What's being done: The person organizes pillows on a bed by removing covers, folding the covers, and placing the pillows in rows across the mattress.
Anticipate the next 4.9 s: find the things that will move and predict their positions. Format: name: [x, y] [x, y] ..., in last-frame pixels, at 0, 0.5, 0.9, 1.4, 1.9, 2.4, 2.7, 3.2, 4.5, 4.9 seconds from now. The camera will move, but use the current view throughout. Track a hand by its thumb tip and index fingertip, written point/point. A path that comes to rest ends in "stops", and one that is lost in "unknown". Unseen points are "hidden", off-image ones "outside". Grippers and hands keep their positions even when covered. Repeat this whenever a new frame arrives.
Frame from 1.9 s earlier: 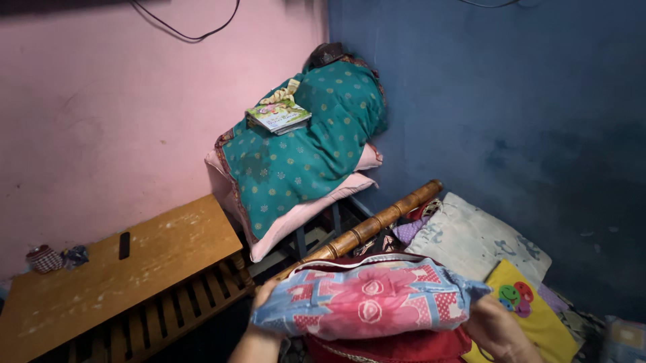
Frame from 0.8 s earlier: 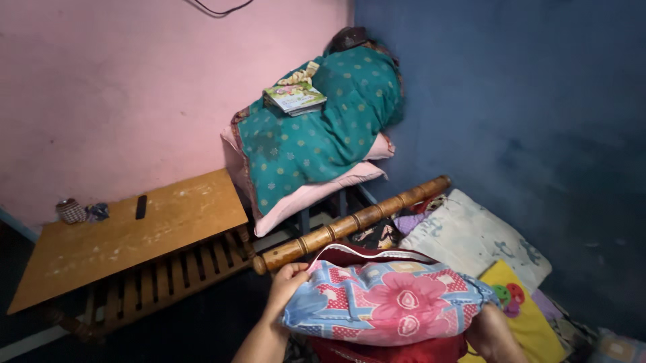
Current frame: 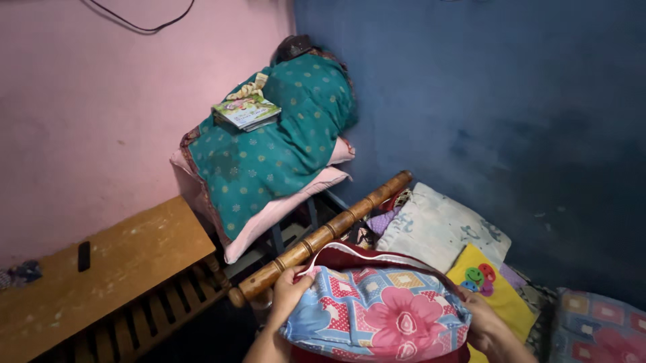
blue and pink floral pillow: [378, 315] [383, 319] [384, 316] [384, 301] [378, 293] [386, 267] [390, 262] [428, 299] [455, 255] [432, 253]
maroon zippered pillow cover: [376, 357] [360, 265] [363, 266] [366, 253] [378, 238] [372, 307] [380, 308] [371, 279] [395, 230] [418, 217]
left hand: [311, 276]/[310, 269] [314, 283]/[313, 279] [317, 282]/[315, 277] [320, 268]/[318, 265] [323, 255]/[315, 254] [321, 211]/[321, 209] [328, 207]/[331, 202] [386, 214]/[385, 211] [449, 295]/[405, 232] [404, 272]/[399, 236]
right hand: [443, 300]/[438, 291] [452, 288]/[447, 287] [453, 286]/[445, 292] [456, 274]/[451, 274] [441, 281]/[448, 267] [456, 281]/[447, 279] [461, 277]/[449, 270] [454, 276]/[433, 261] [471, 231]/[476, 219] [462, 224]/[472, 205]

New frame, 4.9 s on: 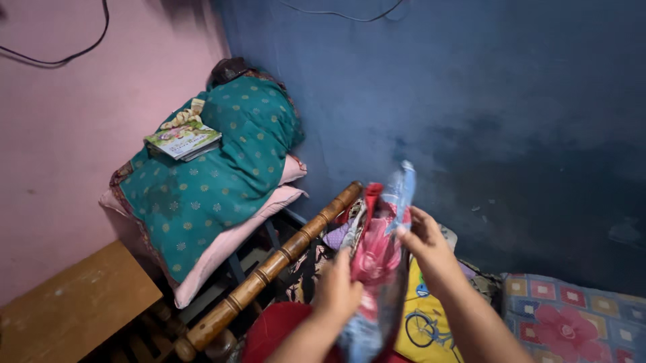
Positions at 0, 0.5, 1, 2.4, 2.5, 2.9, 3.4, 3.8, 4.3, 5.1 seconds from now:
blue and pink floral pillow: [381, 260] [366, 299] [362, 291] [378, 243] [381, 231] [382, 230] [383, 241] [385, 221] [387, 221] [377, 242]
maroon zippered pillow cover: [363, 227] [265, 295] [262, 278] [377, 293] [381, 282] [395, 280] [364, 303] [366, 283] [390, 280] [380, 298]
left hand: [357, 284]/[348, 248] [330, 270]/[350, 255] [330, 254]/[344, 247] [319, 218]/[318, 215] [320, 218]/[316, 210] [317, 249]/[309, 226] [303, 215]/[303, 210] [301, 209]/[297, 195] [313, 224]/[309, 221] [311, 231]/[303, 225]
right hand: [403, 228]/[411, 209] [421, 273]/[413, 244] [402, 282]/[392, 266] [437, 220]/[437, 207] [443, 208]/[446, 193] [450, 207]/[454, 194] [466, 252]/[459, 242] [443, 257]/[440, 240] [447, 242]/[448, 239] [441, 248]/[444, 250]

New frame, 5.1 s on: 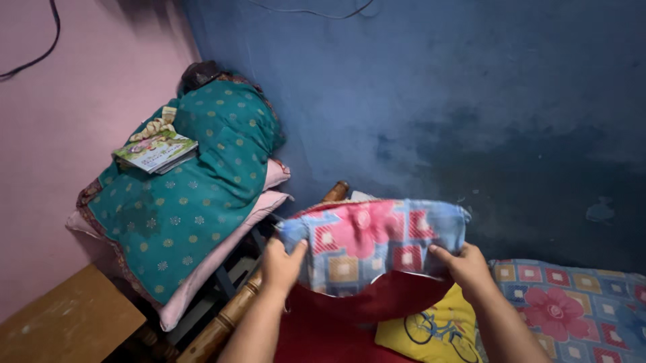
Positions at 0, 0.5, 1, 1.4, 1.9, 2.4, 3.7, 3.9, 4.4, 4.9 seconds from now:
blue and pink floral pillow: [371, 242] [396, 229] [390, 250] [392, 241] [383, 224] [284, 255] [375, 233] [381, 239] [406, 263] [408, 252]
maroon zippered pillow cover: [378, 299] [419, 288] [401, 315] [379, 307] [374, 306] [340, 246] [309, 259] [322, 271] [337, 276] [343, 211]
left hand: [303, 238]/[294, 232] [324, 269]/[313, 246] [309, 261]/[304, 250] [316, 238]/[307, 232] [280, 189]/[276, 189] [281, 161]/[295, 155] [327, 187]/[327, 182] [338, 195]/[338, 188] [360, 205]/[359, 195] [358, 230]/[350, 227]
right hand: [435, 243]/[438, 244] [496, 208]/[478, 204] [480, 237]/[473, 232] [470, 239]/[461, 245] [492, 250]/[461, 241] [483, 201]/[507, 181] [371, 244]/[389, 193] [369, 244]/[387, 197] [398, 233]/[393, 218] [423, 213]/[426, 202]

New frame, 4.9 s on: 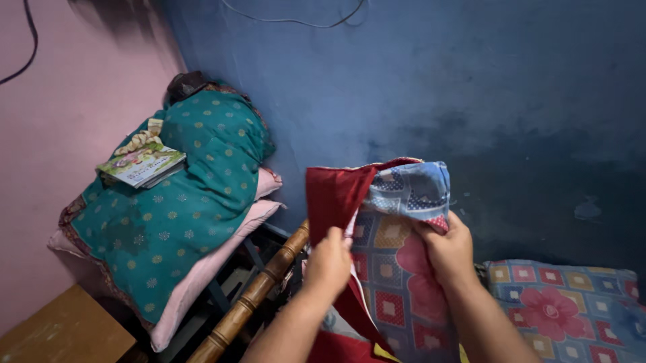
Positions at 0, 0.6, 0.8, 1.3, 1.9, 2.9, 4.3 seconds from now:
blue and pink floral pillow: [402, 260] [409, 261] [394, 264] [396, 263] [403, 267] [393, 237] [366, 228]
maroon zippered pillow cover: [336, 222] [337, 229] [349, 267] [362, 291] [359, 297] stops
left hand: [352, 240]/[343, 238] [372, 242]/[360, 233] [358, 224]/[346, 208] [351, 216]/[348, 216] [342, 249]/[338, 220] [303, 212]/[298, 197] [285, 223]/[278, 214]
right hand: [414, 221]/[416, 210] [414, 223]/[418, 212] [394, 241]/[397, 222] [399, 248]/[396, 228] [401, 256]/[388, 238] [484, 286]/[465, 265] [451, 225]/[445, 228]

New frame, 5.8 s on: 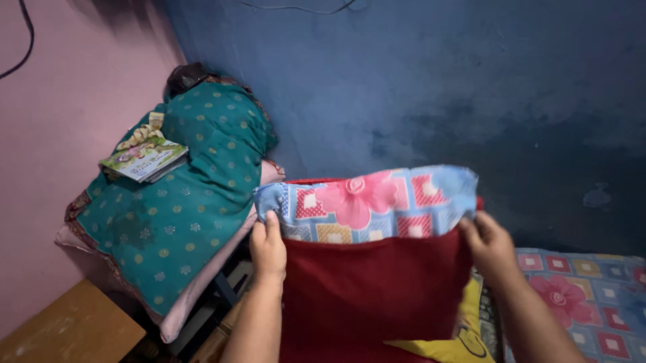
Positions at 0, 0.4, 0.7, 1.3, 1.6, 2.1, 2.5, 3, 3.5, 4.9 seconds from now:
blue and pink floral pillow: [365, 208] [385, 201] [396, 204] [377, 216] [379, 220] [379, 238] [375, 265] [366, 279] [365, 281] [377, 269]
maroon zippered pillow cover: [373, 287] [399, 275] [395, 283] [382, 292] [380, 290] [383, 305] [377, 334] [368, 343] [365, 338] [375, 349]
left hand: [268, 213]/[274, 209] [278, 210]/[284, 209] [265, 203]/[276, 201] [282, 204]/[290, 204] [264, 204]/[278, 201] [277, 222]/[289, 224] [285, 243]/[294, 246] [301, 278]/[295, 268] [301, 306]/[296, 284] [305, 288]/[298, 266]
right hand: [465, 222]/[459, 219] [490, 207]/[483, 209] [493, 216]/[486, 218] [488, 229]/[482, 229] [486, 230]/[481, 231] [479, 245]/[476, 245] [458, 260]/[455, 258] [436, 286]/[434, 270] [426, 304]/[427, 291] [454, 285]/[451, 277]

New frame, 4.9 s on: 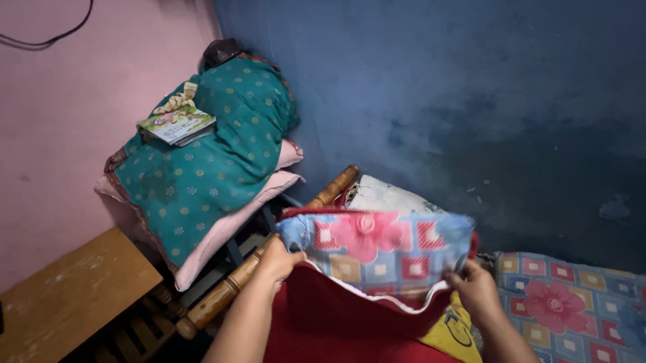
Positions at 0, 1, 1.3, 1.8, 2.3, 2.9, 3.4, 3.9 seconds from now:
blue and pink floral pillow: [376, 249] [375, 254] [372, 254] [363, 263] [381, 233] [381, 250] [373, 267] [375, 262]
maroon zippered pillow cover: [363, 321] [358, 312] [358, 314] [350, 320] [366, 299] [366, 304] [362, 316] [366, 309]
left hand: [306, 257]/[302, 236] [298, 255]/[300, 234] [301, 252]/[295, 227] [289, 261]/[296, 241] [304, 241]/[311, 223] [304, 251]/[313, 239] [302, 245]/[306, 251] [301, 264]/[303, 242]
right hand: [449, 274]/[448, 267] [458, 273]/[454, 262] [456, 279]/[451, 271] [443, 281]/[435, 272] [460, 239]/[451, 232] [457, 240]/[448, 241] [449, 256]/[444, 252] [439, 256]/[445, 241]

